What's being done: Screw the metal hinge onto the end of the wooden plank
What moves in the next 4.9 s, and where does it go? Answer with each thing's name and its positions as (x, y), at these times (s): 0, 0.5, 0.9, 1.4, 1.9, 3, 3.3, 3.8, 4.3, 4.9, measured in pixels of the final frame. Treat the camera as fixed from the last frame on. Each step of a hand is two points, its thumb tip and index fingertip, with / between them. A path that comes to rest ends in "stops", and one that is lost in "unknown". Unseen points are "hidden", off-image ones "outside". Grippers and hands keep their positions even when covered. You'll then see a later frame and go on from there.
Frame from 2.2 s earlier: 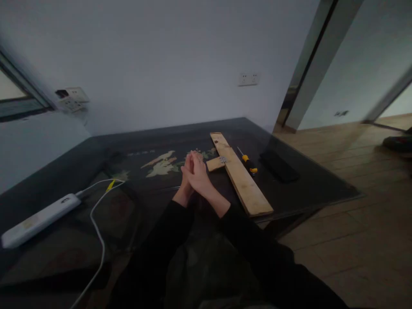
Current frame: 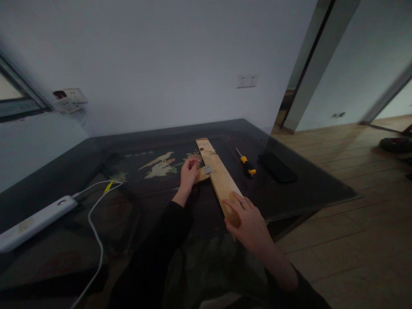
long wooden plank: (220, 179) (217, 181) (215, 184) (215, 190) stops
small wooden block: (201, 174) (199, 178) (199, 182) stops
metal hinge: (208, 170) (204, 173) (202, 175) stops
left hand: (196, 164)/(197, 162) (197, 165)/(198, 163) (198, 164)/(200, 163) (192, 169)/(195, 168) (197, 175)/(198, 175) stops
right hand: (229, 218)/(223, 201) (225, 226)/(216, 209) (218, 237)/(212, 217) (213, 167)/(208, 164) (204, 165)/(201, 166) stops

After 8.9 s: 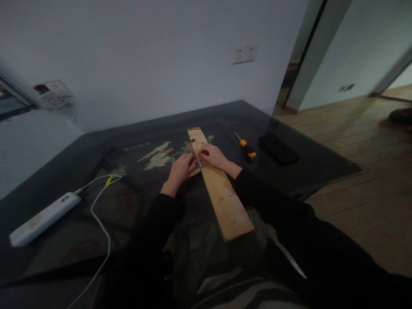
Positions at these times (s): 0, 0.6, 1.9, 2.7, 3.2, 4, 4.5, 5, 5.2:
left hand: (195, 162)/(194, 163) (197, 161)/(195, 164) (195, 161)/(195, 164) (196, 161)/(195, 164) (196, 160)/(195, 164) (196, 162)/(196, 163) (193, 156)/(192, 157) (153, 162)/(153, 162) (140, 169)/(140, 170)

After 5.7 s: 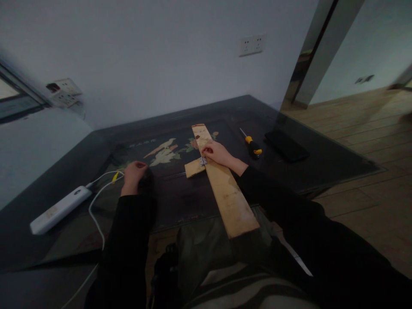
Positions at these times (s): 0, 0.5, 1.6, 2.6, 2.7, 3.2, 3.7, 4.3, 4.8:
small wooden block: (194, 167) (194, 167) (193, 166) (146, 157) (141, 160) (142, 164) (145, 164) (139, 172) (133, 180)
left hand: (147, 167)/(145, 168) (148, 159)/(149, 158) (199, 173)/(197, 161) (154, 159)/(148, 154) (146, 160)/(139, 157) (147, 164)/(140, 160) (151, 163)/(143, 158) (149, 176)/(143, 167) (199, 157)/(200, 158)
right hand: (205, 152)/(202, 154) (204, 153)/(202, 154) (201, 165)/(196, 161) (199, 165)/(197, 162) stops

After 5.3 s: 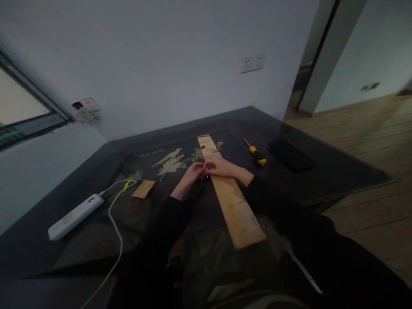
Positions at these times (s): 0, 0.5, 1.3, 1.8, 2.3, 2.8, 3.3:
right hand: (205, 173)/(205, 173) (207, 172)/(207, 172) (206, 171)/(207, 172) (206, 168)/(206, 170) (205, 166)/(206, 168) (205, 164)/(206, 166) (207, 162)/(208, 164)

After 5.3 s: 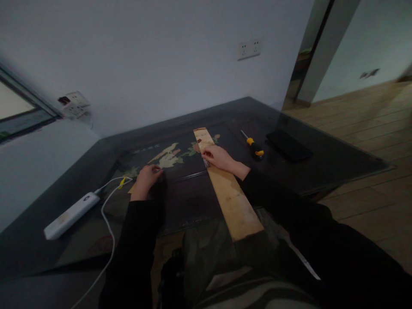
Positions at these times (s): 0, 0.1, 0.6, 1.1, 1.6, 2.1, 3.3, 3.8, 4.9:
right hand: (203, 156)/(203, 158) (204, 155)/(204, 157) (212, 151)/(210, 151) (210, 156)/(213, 149) (209, 156)/(212, 151) (210, 157)/(212, 151) (204, 159)/(206, 158) (205, 159)/(205, 158) (207, 158)/(208, 159)

